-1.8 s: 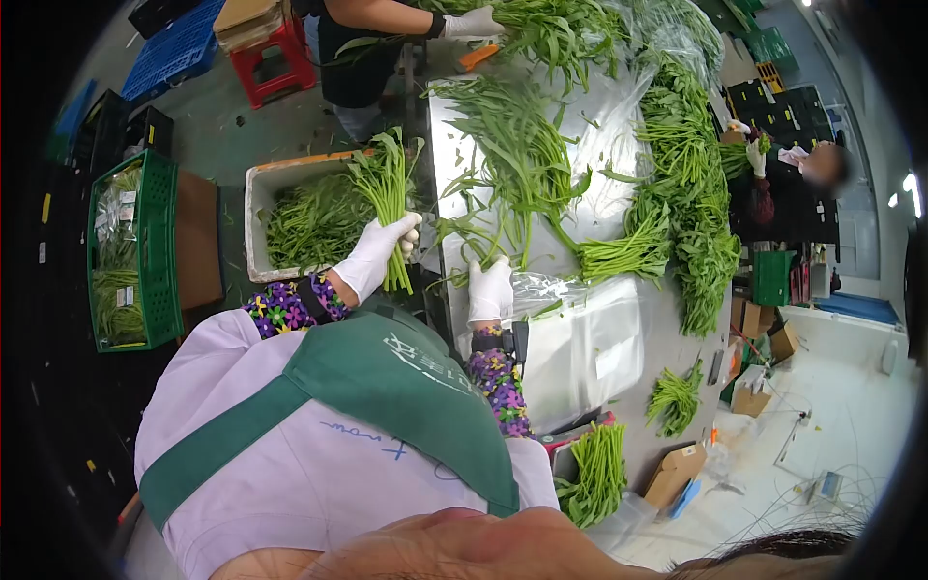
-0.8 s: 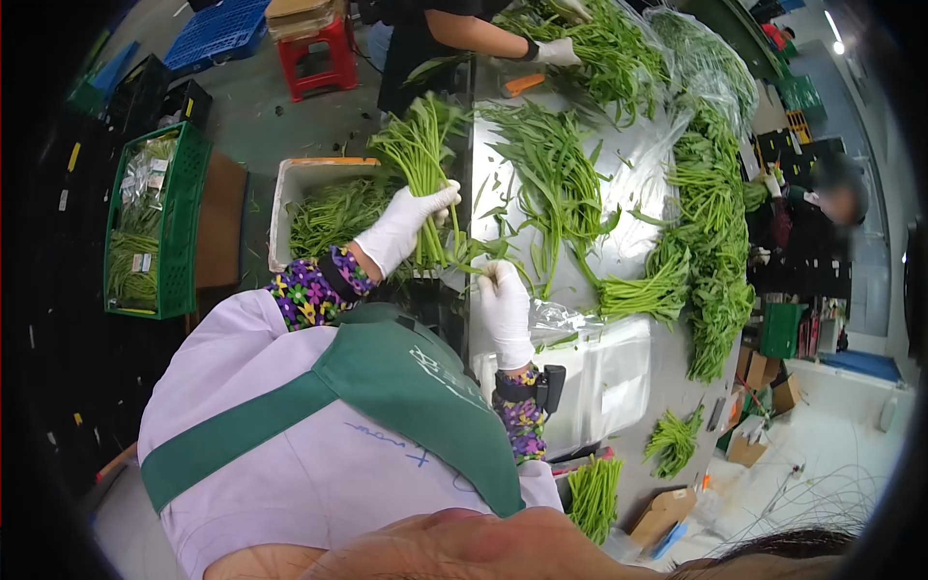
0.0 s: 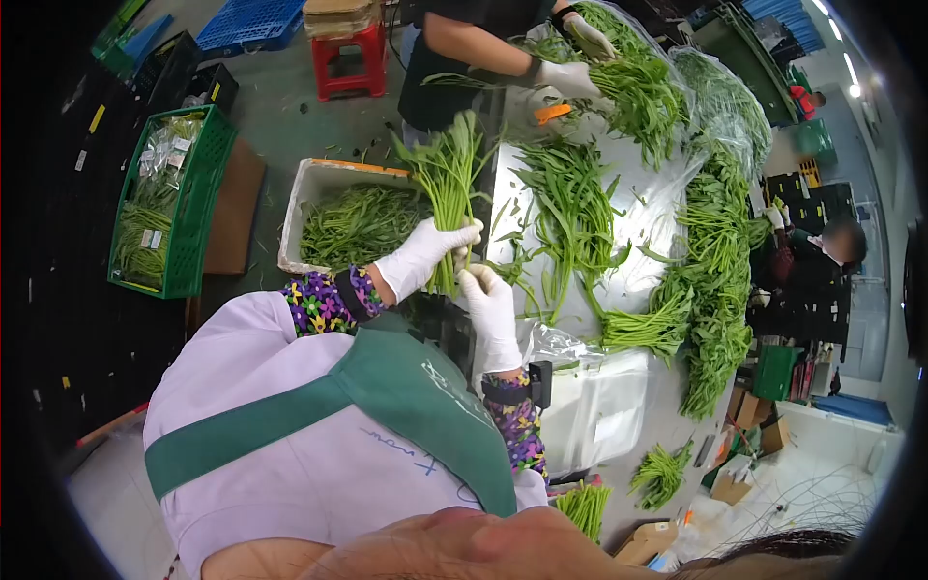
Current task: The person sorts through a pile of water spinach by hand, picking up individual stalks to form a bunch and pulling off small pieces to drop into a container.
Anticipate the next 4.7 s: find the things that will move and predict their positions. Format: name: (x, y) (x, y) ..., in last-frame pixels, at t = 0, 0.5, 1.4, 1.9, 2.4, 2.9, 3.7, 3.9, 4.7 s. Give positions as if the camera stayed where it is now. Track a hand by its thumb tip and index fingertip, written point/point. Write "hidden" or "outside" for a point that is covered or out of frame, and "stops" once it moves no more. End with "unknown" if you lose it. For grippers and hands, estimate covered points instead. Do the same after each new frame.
bunch of water spinach: (450, 196) (457, 232) (463, 225) (467, 218) (424, 206) (436, 220) (413, 178) (421, 165) (507, 211)
water spinach stalk: hidden hidden (578, 235) (500, 221) (447, 171) hidden hidden hidden hidden
left hand: (478, 229)/(476, 227) (478, 249)/(484, 252) (487, 248)/(486, 248) (491, 249)/(489, 242) (447, 211)/(449, 209) (454, 235)/(462, 234) (428, 189)/(432, 183) (442, 182)/(445, 180) (519, 255)/(514, 250)
right hand: (463, 271)/(462, 267) (473, 292)/(480, 291) (564, 284)/(573, 288) (488, 281)/(495, 280) (500, 252)/(493, 246) (463, 231)/(471, 234) (579, 260)/(586, 257) (590, 268)/(594, 264) (528, 252)/(537, 238)

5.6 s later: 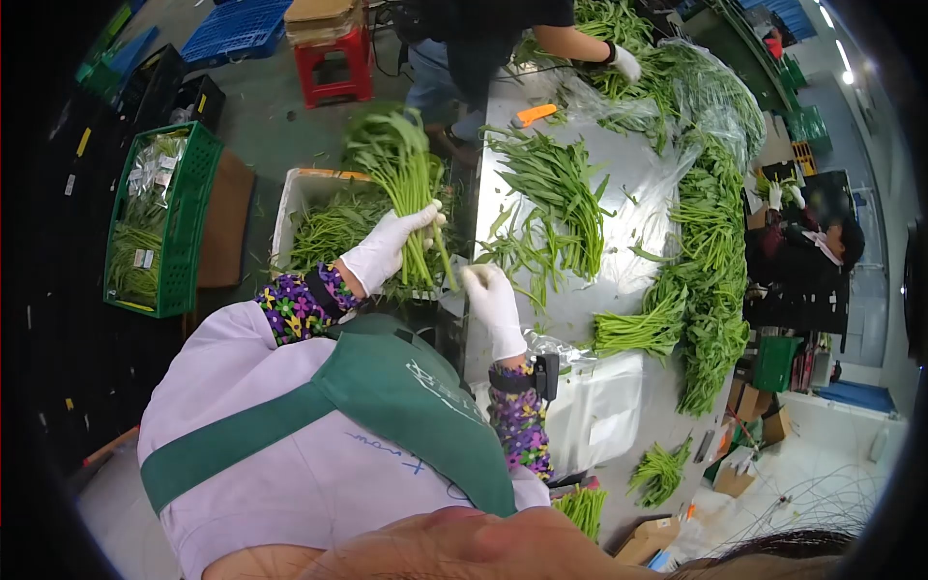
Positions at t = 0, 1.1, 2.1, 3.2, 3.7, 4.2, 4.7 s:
bunch of water spinach: (409, 191) (456, 202) (449, 227) (422, 228) (474, 237) (457, 239) (444, 239)
left hand: (429, 204)/(432, 203) (474, 225)/(477, 222) (463, 235)/(469, 236) (445, 247)/(443, 250) (498, 274)/(494, 268) (477, 259)/(481, 256) (457, 267)/(465, 264)
right hand: (480, 262)/(476, 268) (465, 277)/(464, 279) (534, 298)/(542, 296) (582, 288)/(584, 289) (499, 294)/(506, 289) (478, 282)/(473, 287) (487, 242)/(495, 228)

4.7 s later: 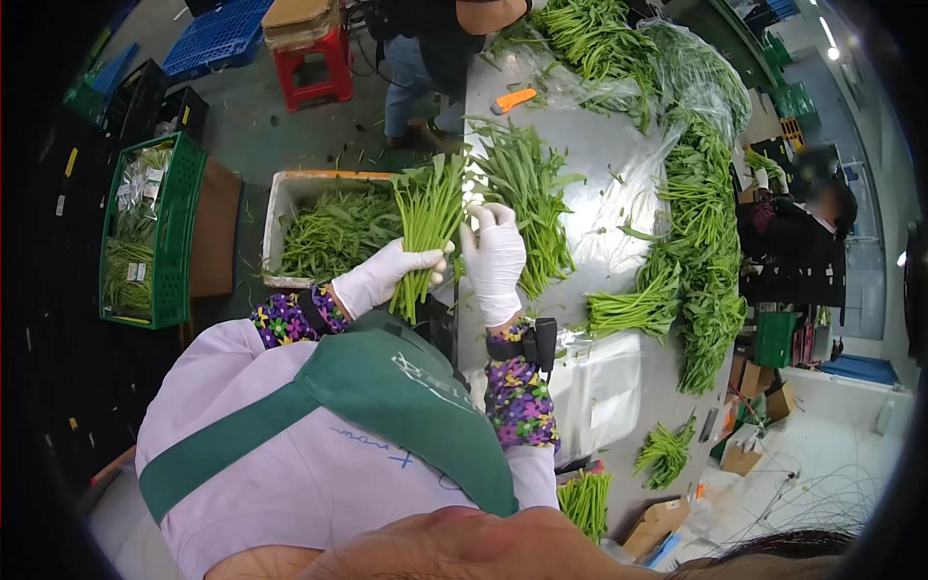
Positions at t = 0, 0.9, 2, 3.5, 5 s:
bunch of water spinach: (425, 225) (388, 209) (431, 204) (394, 205) (404, 225)
left hand: (440, 252)/(448, 249) (404, 214)/(412, 212) (450, 257)/(451, 248) (418, 220)/(420, 221) (419, 247)/(422, 245)
right hand: (468, 225)/(475, 211) (522, 269)/(523, 273) (480, 252)/(477, 255) (537, 270)/(543, 269) (434, 242)/(435, 238)

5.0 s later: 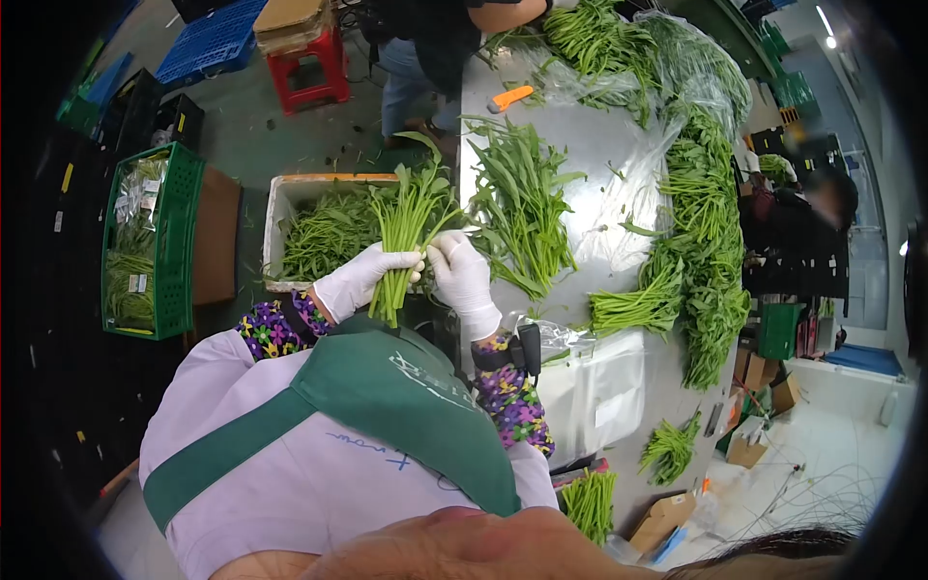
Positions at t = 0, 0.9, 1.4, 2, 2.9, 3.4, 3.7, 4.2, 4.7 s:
bunch of water spinach: (402, 232) (425, 226) (424, 220) (349, 171) (403, 213) (432, 223) (435, 226) (418, 213) (386, 215)
water spinach stalk: hidden hidden hidden hidden (499, 246) (460, 232) hidden hidden hidden
left hand: (417, 254)/(421, 252) (450, 253)/(451, 248) (445, 242)/(445, 240) (370, 193)/(372, 185) (431, 238)/(428, 233) (457, 252)/(456, 246) (451, 261)/(452, 253) (435, 255)/(436, 243) (406, 228)/(407, 220)
right hand: (433, 249)/(434, 244) (521, 267)/(525, 269) (463, 288)/(467, 284) (491, 272)/(507, 259) (509, 284)/(509, 286) (458, 286)/(468, 281) (463, 254)/(458, 256) (455, 238)/(454, 242) (458, 275)/(474, 259)

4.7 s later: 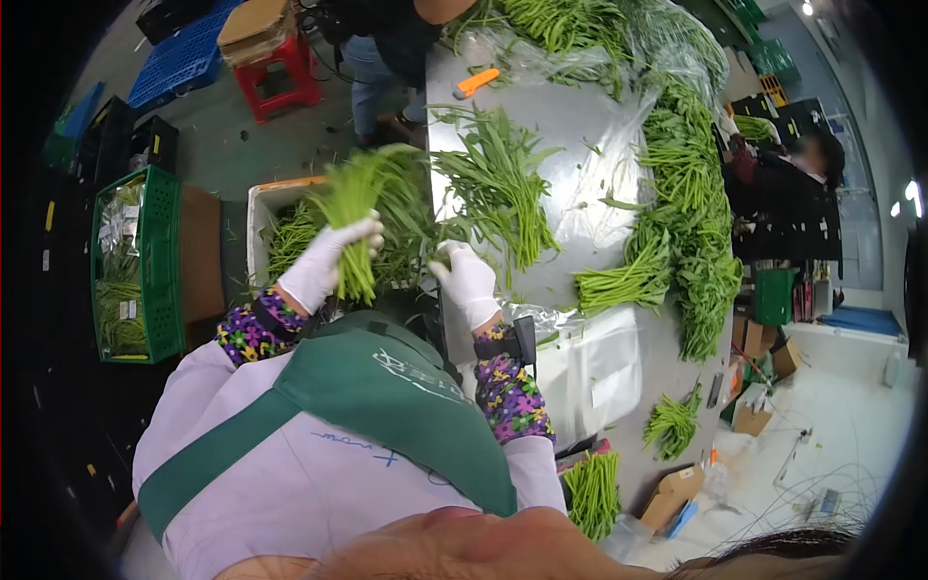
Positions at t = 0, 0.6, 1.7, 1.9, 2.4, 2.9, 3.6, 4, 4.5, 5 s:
bunch of water spinach: (352, 215) (351, 200) (400, 216) (378, 214) (393, 220) (396, 199) (385, 197) (380, 197) (352, 218) (363, 222)
water spinach stalk: hidden hidden hidden hidden hidden (522, 209) (419, 176) hidden hidden hidden
left hand: (373, 225)/(375, 217) (374, 217)/(380, 207) (423, 261)/(422, 253) (400, 241)/(403, 225) (408, 234)/(418, 210) (431, 232)/(427, 222) (419, 222)/(419, 213) (409, 238)/(409, 228) (374, 225)/(379, 218) (384, 235)/(389, 220)
right hand: (434, 267)/(449, 249) (511, 244)/(521, 245) (448, 238)/(453, 239) (456, 252)/(466, 255) (515, 252)/(517, 253) (485, 264)/(483, 265) (444, 238)/(435, 238) (430, 232)/(431, 233) (429, 263)/(436, 260) (519, 254)/(526, 256)

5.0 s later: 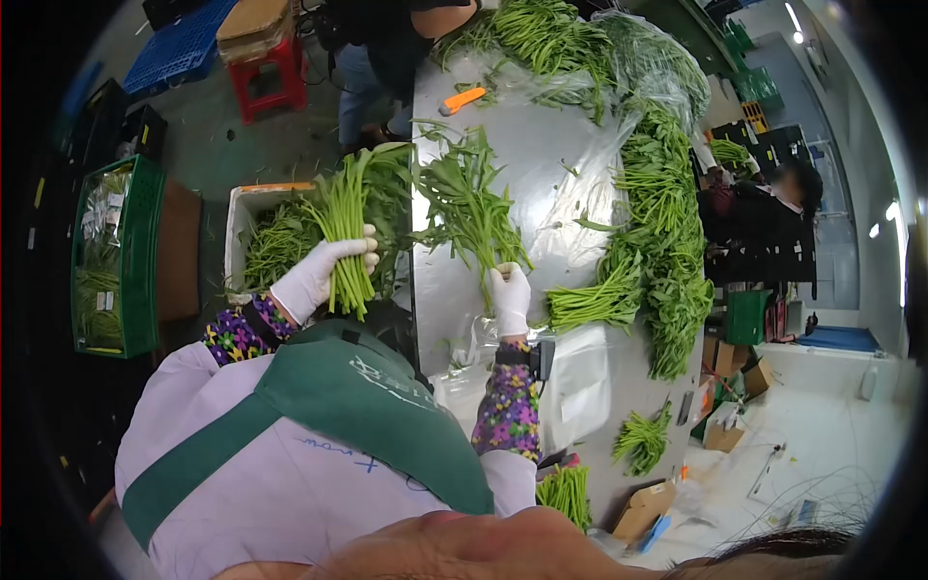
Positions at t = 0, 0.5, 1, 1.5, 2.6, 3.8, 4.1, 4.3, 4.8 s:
bunch of water spinach: (345, 229) (391, 234) (402, 236) (378, 225) (331, 212) (353, 216) (400, 215) (394, 223) (359, 223)
water spinach stalk: (490, 232) (494, 235) (433, 229) hidden hidden hidden hidden hidden hidden
water spinach stalk: hidden hidden hidden hidden hidden (466, 224) (433, 225) (422, 235) hidden
left hand: (364, 243)/(370, 229) (418, 258)/(417, 250) (425, 266)/(425, 260) (392, 277)/(394, 266) (345, 231)/(355, 214) (381, 242)/(378, 232) (425, 255)/(423, 243) (421, 257)/(422, 249) (382, 244)/(386, 239)
right hand: (493, 269)/(500, 272) (476, 281)/(473, 280) (442, 259)/(434, 259) (429, 232)/(424, 233) (535, 255)/(535, 251) (462, 265)/(461, 269) (424, 278)/(430, 279) (432, 267)/(420, 268) (409, 239)/(399, 244)

